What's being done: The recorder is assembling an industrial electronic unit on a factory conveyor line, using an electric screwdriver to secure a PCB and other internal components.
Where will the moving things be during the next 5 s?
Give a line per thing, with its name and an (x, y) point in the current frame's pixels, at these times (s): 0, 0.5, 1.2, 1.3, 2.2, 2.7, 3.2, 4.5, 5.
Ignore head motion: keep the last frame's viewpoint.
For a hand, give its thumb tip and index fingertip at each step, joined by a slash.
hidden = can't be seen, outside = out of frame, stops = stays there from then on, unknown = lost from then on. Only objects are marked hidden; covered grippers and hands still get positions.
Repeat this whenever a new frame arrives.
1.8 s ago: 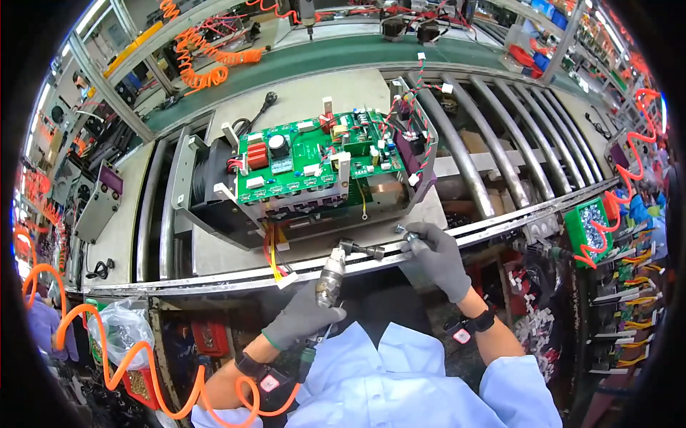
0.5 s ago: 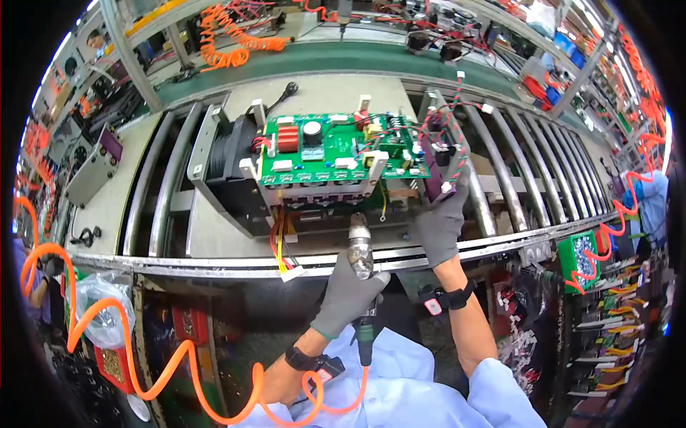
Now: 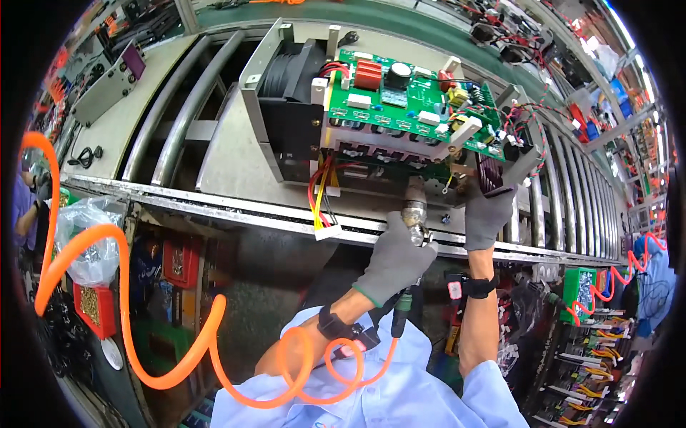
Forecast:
silver pneumatic wrench with dark green handle: (414, 235) (415, 235) (422, 236) (423, 237) (387, 257) (400, 251) (425, 235) (422, 230) (422, 229)
black socket bit: (416, 184) (418, 186) (419, 187) (421, 188) (401, 197) hidden hidden hidden hidden
small silver socket: (446, 219) (446, 219) (446, 219) (446, 219) (452, 220) (466, 208) hidden hidden hidden
left hand: (430, 244)/(402, 224) (433, 244)/(404, 226) (433, 248)/(410, 230) (435, 249)/(411, 229) (407, 275)/(386, 254) (421, 270)/(402, 249) (445, 220)/(416, 213) (446, 204)/(424, 219) (443, 205)/(423, 221)
right hand: (471, 178)/(500, 172) (469, 180)/(502, 171) (465, 182)/(490, 175) (468, 181)/(492, 176) (450, 224)/(452, 213) (464, 213)/(461, 206) (457, 201)/(473, 187) (453, 204)/(468, 185) (453, 201)/(467, 185)

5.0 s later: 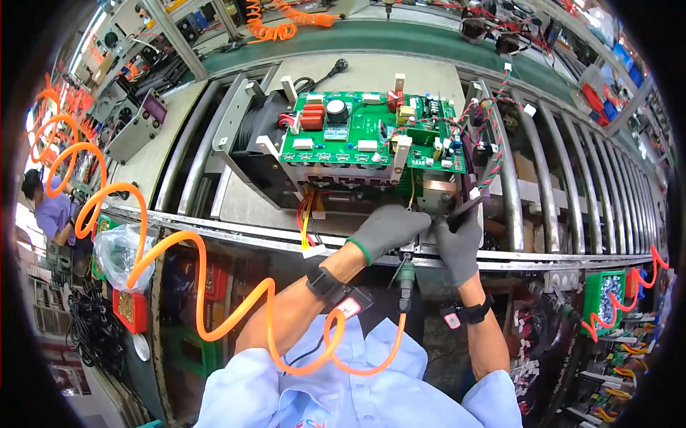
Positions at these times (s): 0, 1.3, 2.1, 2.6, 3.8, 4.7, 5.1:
silver pneumatic wrench with dark green handle: (407, 244) (181, 290) hidden hidden hidden hidden hidden
assembled unit with green circuit board: (359, 144) (368, 141) (381, 147) (374, 138) (665, 224) hidden hidden
beige pallet board: (354, 148) (354, 148) (368, 143) (402, 149) (649, 195) hidden hidden
left hand: (424, 219)/(411, 236) (202, 272)/(208, 275) (188, 239)/(190, 231) (221, 218)/(216, 208) (273, 218)/(265, 207) (181, 162)/(179, 168) (171, 175)/(149, 179)
right hand: (442, 214)/(457, 196) (466, 241)/(496, 214) (224, 223)/(233, 216) (230, 219)/(236, 212) (429, 234)/(440, 216) (419, 249)/(426, 250) (423, 250)/(428, 245)

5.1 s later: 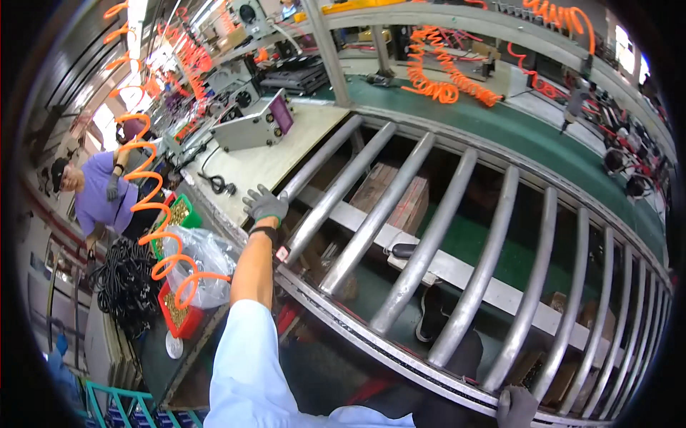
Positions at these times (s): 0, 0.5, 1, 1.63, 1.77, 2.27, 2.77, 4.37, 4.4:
beige pallet board: (257, 155) (267, 157) (243, 182) stops
left hand: (285, 195)/(258, 185) (298, 203)/(268, 190) (400, 172)/(381, 154) (450, 260)/(431, 238) (469, 247)/(450, 224) (451, 251)/(439, 250) (513, 277)/(527, 246) (504, 391)/(517, 366) (504, 388)/(516, 366)
right hand: (505, 394)/(510, 388) (511, 394)/(511, 395) outside/(322, 403) (221, 421)/(214, 409) (248, 391)/(239, 386) outside (530, 279)/(533, 260) outside outside

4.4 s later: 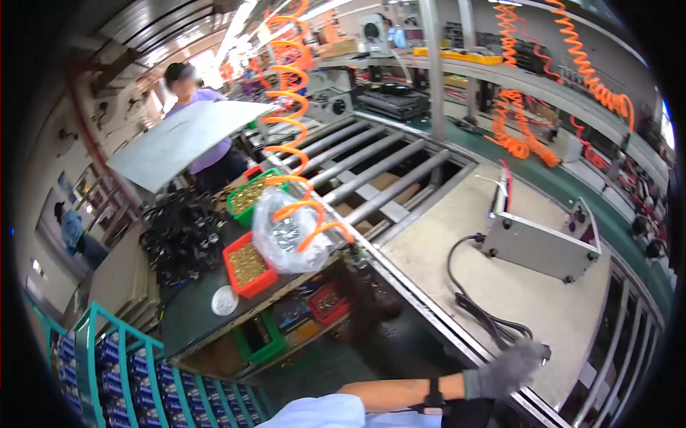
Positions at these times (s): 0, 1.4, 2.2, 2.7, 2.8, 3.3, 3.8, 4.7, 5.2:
beige pallet board: (504, 267) (514, 272) (517, 262) (512, 270) (510, 268) (505, 274) (514, 278) (515, 289) (515, 289)
open gray chassis with purple panel: (541, 244) (541, 244) (541, 244) (541, 244) (541, 244) (541, 244) (541, 244) (556, 271) (556, 344)
bundled black power cord: (493, 323) (493, 323) (493, 323) (493, 323) (493, 323) (493, 323) (493, 323) (485, 327) (463, 213)
left hand: (527, 382)/(539, 361) (499, 345)/(504, 320) (498, 346)/(504, 320) (497, 346)/(504, 321) (498, 345)/(504, 321) (497, 343)/(502, 319) (503, 342)/(509, 319) (481, 342)/(487, 307) (476, 197)/(461, 194)
right hand: outside outside (454, 424)/(456, 423) (462, 427)/(464, 425) (464, 427)/(467, 426) (486, 415)/(490, 413) outside (536, 266)/(553, 264) (539, 356)/(561, 350)

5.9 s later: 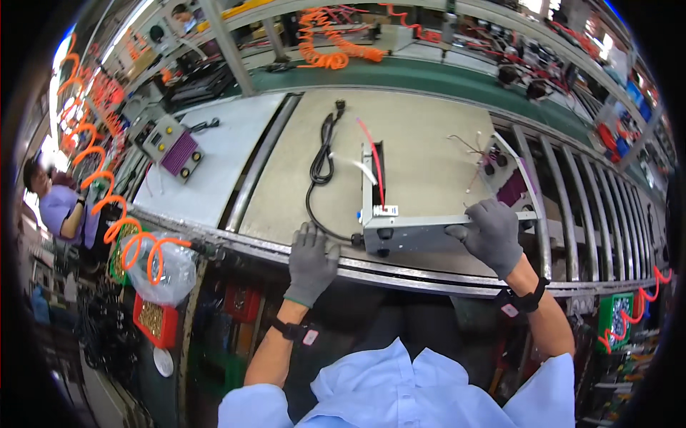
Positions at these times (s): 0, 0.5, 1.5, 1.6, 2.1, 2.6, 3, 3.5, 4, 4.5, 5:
open gray chassis with purple panel: (445, 227) (429, 215) (444, 217) stops
silver screwdriver with red-collared bit: hidden hidden hidden hidden hidden hidden hidden (560, 338) (482, 301) (477, 304) (485, 303)
small brass screws: hidden hidden hidden hidden hidden hidden (152, 314) (258, 303) (441, 256) stops
left hand: (333, 246)/(320, 228) (369, 253)/(343, 232) (160, 317)/(155, 310) (163, 315)/(160, 308) (161, 311)/(158, 311) (160, 310)/(157, 311) (158, 306)/(157, 307) (185, 305)/(186, 303) (439, 260)/(438, 254) (419, 266)/(423, 250) (283, 283)/(279, 277)
right hand: (450, 234)/(470, 218) (445, 213)/(466, 205) (473, 314)/(470, 307) (484, 308)/(482, 300) (535, 287)/(538, 278) (568, 303)/(570, 289) (551, 298)/(551, 281) (546, 334)/(544, 314) (482, 328)/(484, 325) (473, 329)/(473, 327) (475, 333)/(477, 314)

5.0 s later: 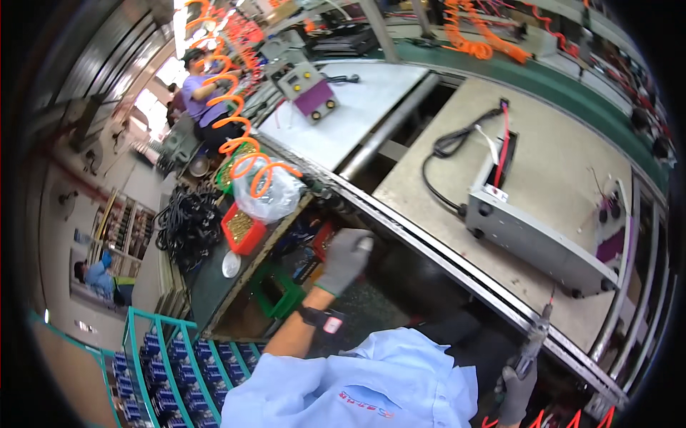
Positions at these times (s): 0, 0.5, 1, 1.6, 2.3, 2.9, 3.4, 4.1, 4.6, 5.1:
silver screwdriver with red-collared bit: (532, 348) (531, 347) (526, 345) (493, 354) (493, 345) (494, 329) (494, 335) (498, 345) (514, 351) (527, 333)
handful of silver metal spacers: hidden hidden hidden hidden hidden hidden hidden (388, 250) (498, 258) (513, 271)
left hand: (367, 240)/(367, 234) (253, 225)/(253, 221) (244, 218)/(243, 214) (511, 283)/(511, 287) (386, 251)/(388, 251) (276, 193)/(274, 188) (258, 188)/(259, 184) (385, 246)/(390, 247) (493, 254)/(496, 248) (557, 209)/(555, 207)
right hand: (506, 372)/(519, 354) (509, 360)/(518, 353) (502, 364)/(514, 354) (466, 380)/(489, 367) (473, 375)/(485, 362) (472, 356)/(485, 346) (473, 360)/(485, 350) (475, 365)/(486, 363) (487, 369)/(499, 365) (500, 351)/(509, 349)

